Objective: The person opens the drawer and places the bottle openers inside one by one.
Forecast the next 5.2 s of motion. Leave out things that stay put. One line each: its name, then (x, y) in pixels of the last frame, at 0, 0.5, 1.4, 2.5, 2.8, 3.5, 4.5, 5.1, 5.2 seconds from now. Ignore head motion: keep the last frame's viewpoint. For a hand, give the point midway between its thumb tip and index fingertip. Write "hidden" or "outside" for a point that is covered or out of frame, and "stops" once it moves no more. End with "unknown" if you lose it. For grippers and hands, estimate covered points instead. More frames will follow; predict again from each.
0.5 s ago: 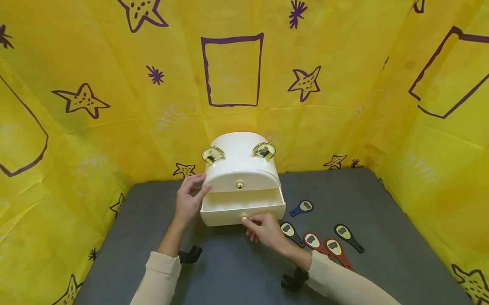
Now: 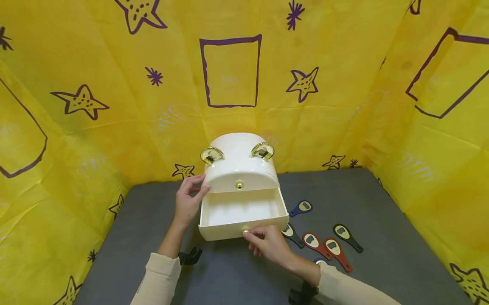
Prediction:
black bottle opener: (347, 236) (347, 236) (347, 236) (347, 236) (344, 234) (343, 234) (329, 208) (313, 195) (310, 192)
right hand: (241, 241) (239, 249) (284, 245) (350, 242) (350, 243) (349, 243) (331, 215) (316, 201) (315, 200)

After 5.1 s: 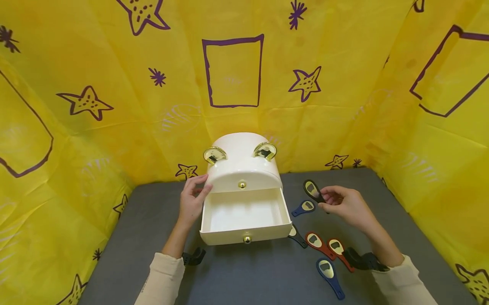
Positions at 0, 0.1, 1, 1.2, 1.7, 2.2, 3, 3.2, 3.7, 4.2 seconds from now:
black bottle opener: (316, 194) (313, 192) (268, 193) (257, 196) (237, 202) (226, 210) (226, 217) stops
right hand: (319, 201) (317, 199) (271, 199) (260, 203) (239, 209) (229, 217) (231, 222) (229, 220) (224, 216) (250, 209)

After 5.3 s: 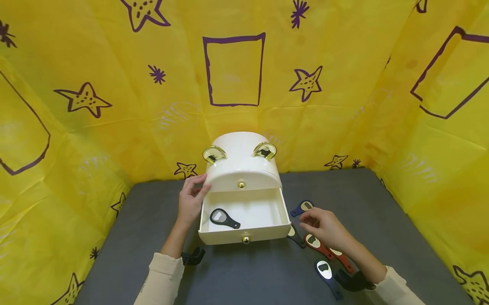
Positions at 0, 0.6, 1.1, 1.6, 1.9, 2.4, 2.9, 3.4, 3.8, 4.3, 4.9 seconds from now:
blue bottle opener: (327, 277) (327, 277) (324, 274) (321, 272) (319, 271) (315, 272) (318, 253) (326, 220) (317, 205) (303, 197) (285, 195)
right hand: (298, 227) (323, 274) (325, 281) unknown

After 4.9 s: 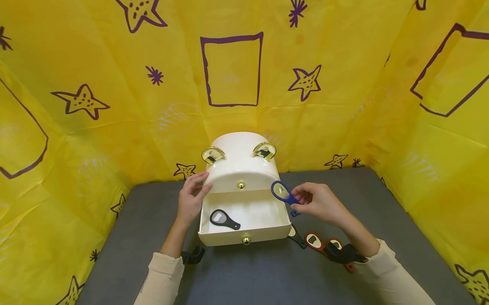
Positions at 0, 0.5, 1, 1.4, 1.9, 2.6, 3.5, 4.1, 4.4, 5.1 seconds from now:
blue bottle opener: (285, 195) (268, 198) (249, 205) (241, 209) (245, 217) stops
right hand: (291, 204) (274, 206) (255, 213) (247, 215) (245, 216) (271, 205) (309, 222) (325, 241) (336, 253) (344, 259)

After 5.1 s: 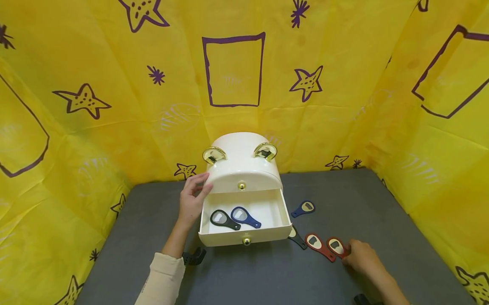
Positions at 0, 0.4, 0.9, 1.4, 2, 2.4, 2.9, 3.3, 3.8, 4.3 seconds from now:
red bottle opener: (339, 250) (338, 247) (337, 246) (337, 246) (330, 231) (321, 217) (304, 200) (293, 195) (275, 194) (263, 199)
right hand: (345, 260) (342, 255) (341, 255) (340, 254) (333, 239) (323, 224) (306, 207) (296, 202) (279, 200) (267, 205)

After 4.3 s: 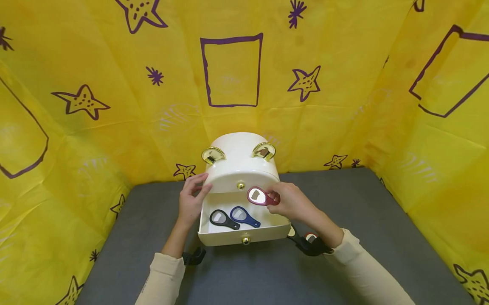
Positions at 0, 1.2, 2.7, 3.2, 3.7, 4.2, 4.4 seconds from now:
white middle drawer with gold knob: (244, 220) (244, 220) (244, 220) (244, 220) (244, 215) (242, 204) (242, 200)
red bottle opener: (262, 198) (261, 209) (262, 201) (262, 201) (262, 201) (262, 201) hidden
right hand: (266, 204) (256, 214) (261, 243) (245, 252) (240, 243) (237, 216) (238, 209)

